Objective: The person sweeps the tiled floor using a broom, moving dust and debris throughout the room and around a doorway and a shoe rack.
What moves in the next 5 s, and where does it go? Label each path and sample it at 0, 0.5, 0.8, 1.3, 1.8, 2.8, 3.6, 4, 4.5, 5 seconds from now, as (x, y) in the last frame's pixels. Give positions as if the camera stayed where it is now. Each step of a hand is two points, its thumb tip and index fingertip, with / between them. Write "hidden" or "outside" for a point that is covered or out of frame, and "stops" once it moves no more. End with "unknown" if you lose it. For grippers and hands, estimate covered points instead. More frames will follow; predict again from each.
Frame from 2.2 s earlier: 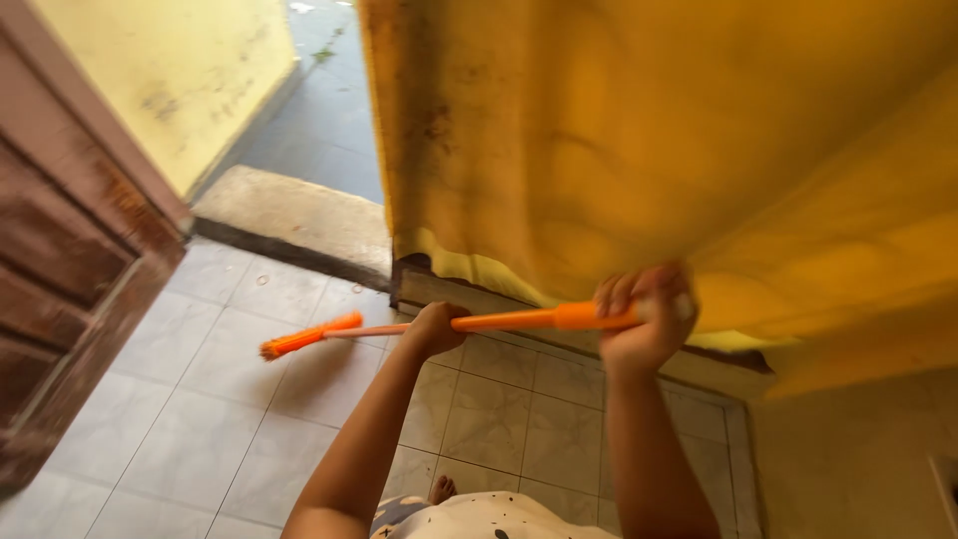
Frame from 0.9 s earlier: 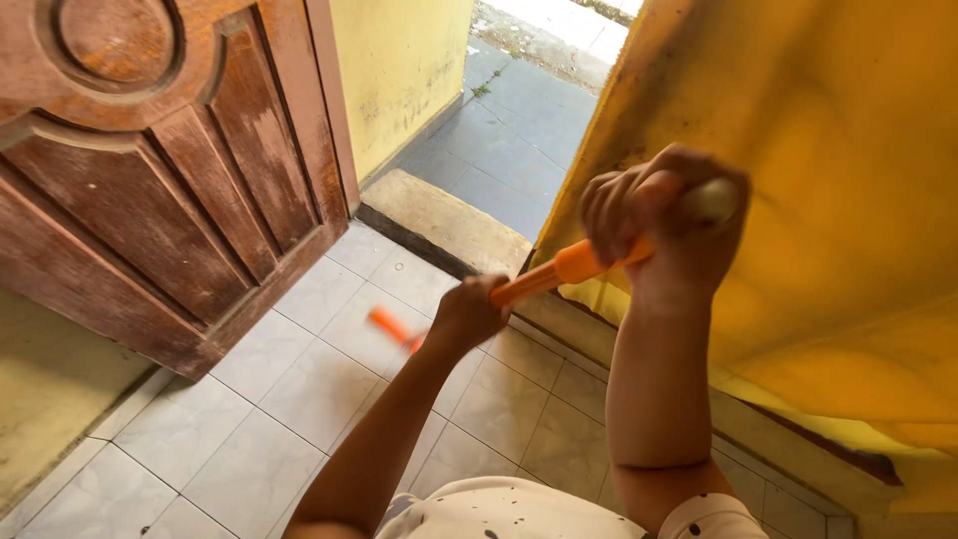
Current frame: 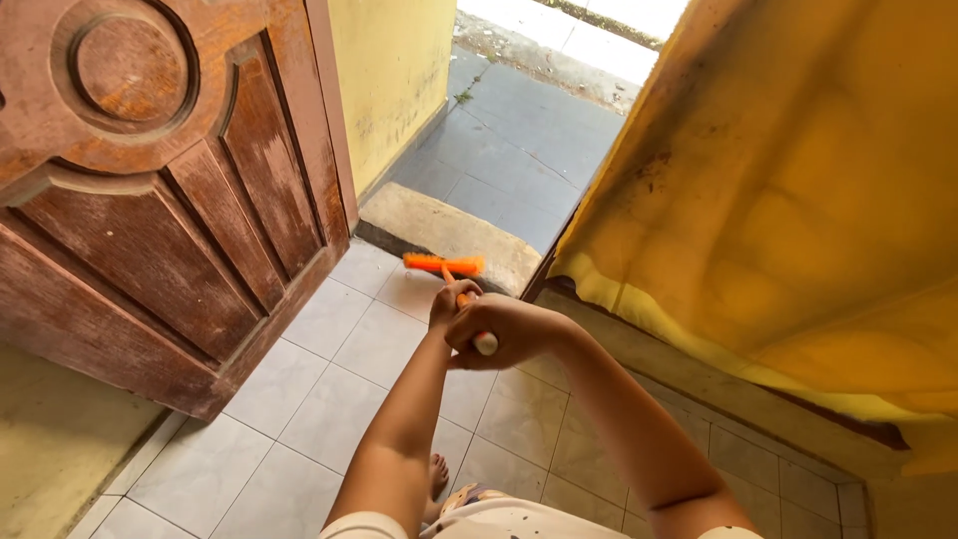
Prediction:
orange broom: (461, 296) (357, 336) (366, 307) (326, 232) (192, 287) (235, 353) (414, 480) outside (391, 478) outside
brown wooden door: (165, 187) (165, 187) (165, 187) (165, 187) (165, 187) (166, 117) (317, 175) (356, 199) (345, 200) (345, 200)
left hand: (475, 291)/(479, 292) (367, 356)/(363, 370) (378, 320)/(393, 319) (374, 236)/(360, 220) outside (55, 248)/(5, 260) (355, 299)/(292, 245) (426, 286)/(396, 219) (419, 465)/(434, 439) (189, 514)/(191, 518)
right hand: (450, 358)/(469, 349) (410, 169)/(413, 191) (392, 158)/(407, 197) (337, 211)/(350, 227) (148, 110)/(185, 146) (256, 245)/(269, 271) (465, 347)/(467, 374) (498, 423)/(497, 462) (381, 433)/(392, 453) outside/(18, 409)

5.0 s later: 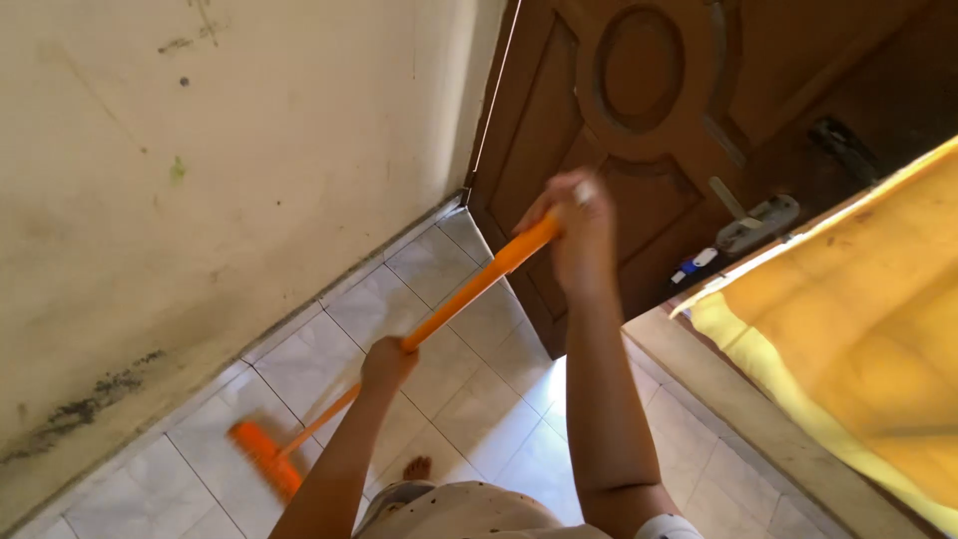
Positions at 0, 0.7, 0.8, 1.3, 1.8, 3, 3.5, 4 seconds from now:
orange broom: (416, 337) (554, 260) (549, 263) (512, 230) (572, 204) (548, 181) (561, 168) (503, 232)
left hand: (421, 345)/(414, 350) (551, 280)/(541, 282) (534, 292)/(522, 291) (485, 260)/(481, 260) (551, 226)/(546, 223) (530, 212)/(522, 205) (547, 198)/(540, 191) (478, 274)/(475, 268)
right hand: (558, 180)/(559, 188) (714, 144)/(697, 177) (764, 93)/(746, 121) (635, 116)/(641, 139) (700, 150)/(695, 173) (713, 53)/(706, 90) (748, 58)/(735, 62) (663, 68)/(668, 100)

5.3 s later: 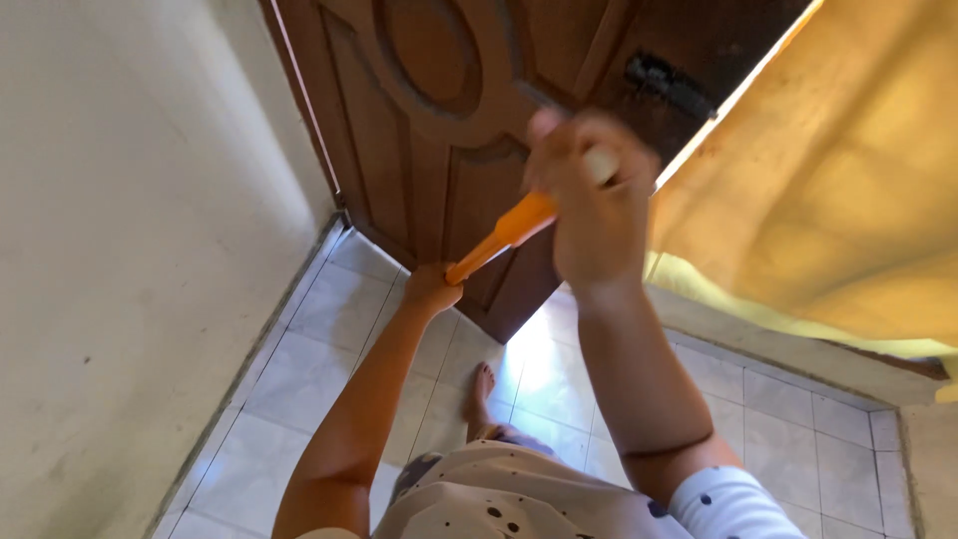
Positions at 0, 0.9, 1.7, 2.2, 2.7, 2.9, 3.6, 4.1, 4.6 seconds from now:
orange broom: (467, 265) (468, 313) (548, 294) (747, 360) (766, 359) (740, 374) (509, 402) (537, 420) (510, 454)
brown wooden door: (486, 112) (486, 112) (486, 112) (533, 119) (517, 151) (487, 177) (286, 215) (227, 211) (211, 178)
left hand: (457, 286)/(460, 277) (470, 308)/(471, 308) (519, 309)/(521, 289) (587, 181)/(587, 148) (515, 205)/(514, 177) (466, 225)/(462, 199) (198, 266)/(170, 233) (124, 273)/(81, 216) (470, 405)/(470, 369)
right hand: (555, 123)/(554, 177) (491, 262)/(508, 292) (669, 227)/(649, 222) (956, 158)/(926, 172) (934, 153)/(918, 186) (886, 163)/(867, 212) (588, 190)/(596, 224) (691, 245)/(667, 279) (555, 219)/(555, 239)

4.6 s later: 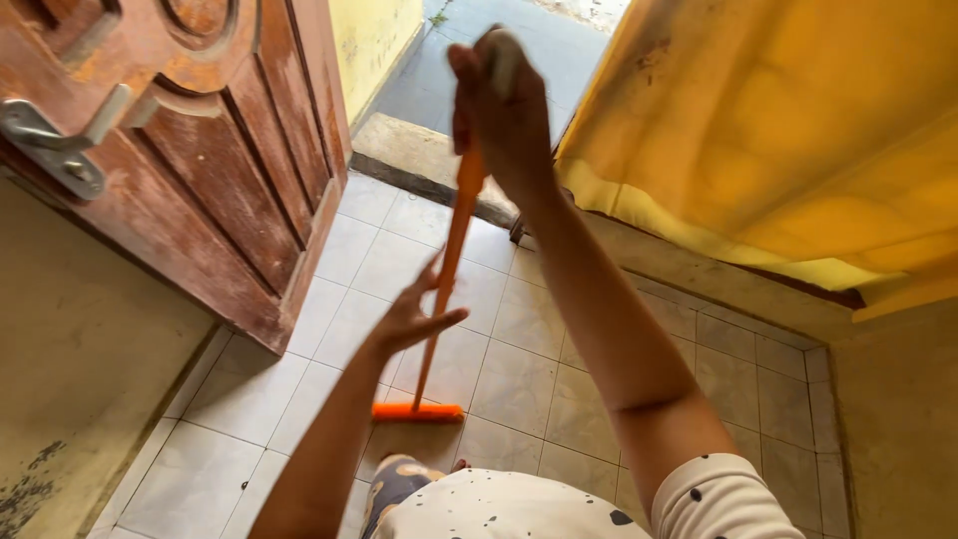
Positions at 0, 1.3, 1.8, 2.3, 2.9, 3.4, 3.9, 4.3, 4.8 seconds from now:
orange broom: (446, 284) (698, 297) (570, 207) (465, 188) (445, 51) (390, 91) (346, 6) outside outside
left hand: (433, 297)/(433, 267) (655, 317)/(659, 305) (559, 221)/(567, 207) (458, 218)/(467, 207) (459, 96)/(462, 88) (407, 126)/(406, 116) (388, 50)/(390, 45) (381, 29)/(389, 26) (380, 6)/(375, 9)
right hand: (467, 52)/(476, 83) (934, 135)/(901, 186) (691, 138)/(682, 174) (585, 5)/(580, 33) outside outside outside outside outside

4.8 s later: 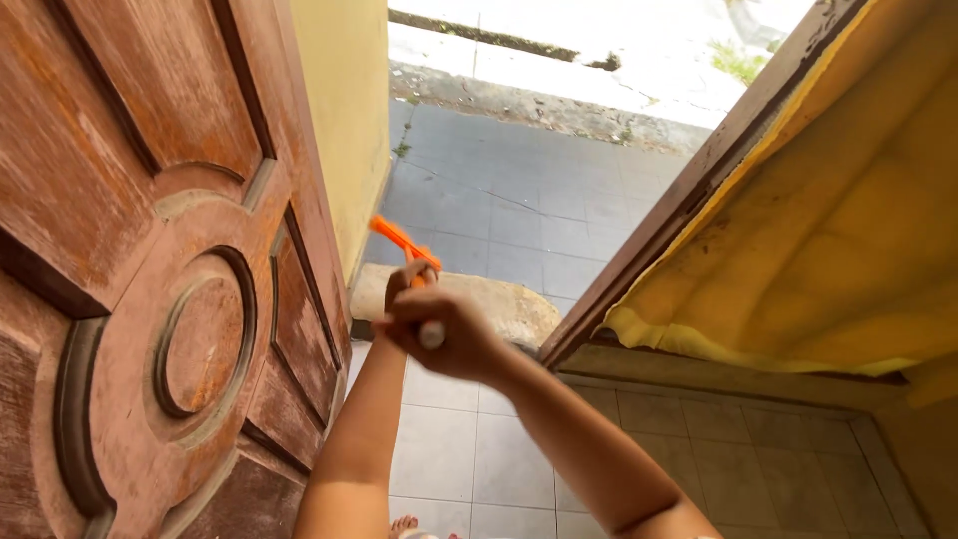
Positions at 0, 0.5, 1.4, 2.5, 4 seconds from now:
orange broom: (419, 280) (425, 332) (432, 337) (612, 459) (581, 465)
left hand: (439, 274)/(432, 276) (444, 324)/(438, 324) (453, 317)/(454, 320) (598, 472)/(594, 462) (571, 456)/(562, 451)
right hand: (387, 328)/(407, 327) (434, 219)/(447, 259) (438, 310)/(468, 353) outside outside

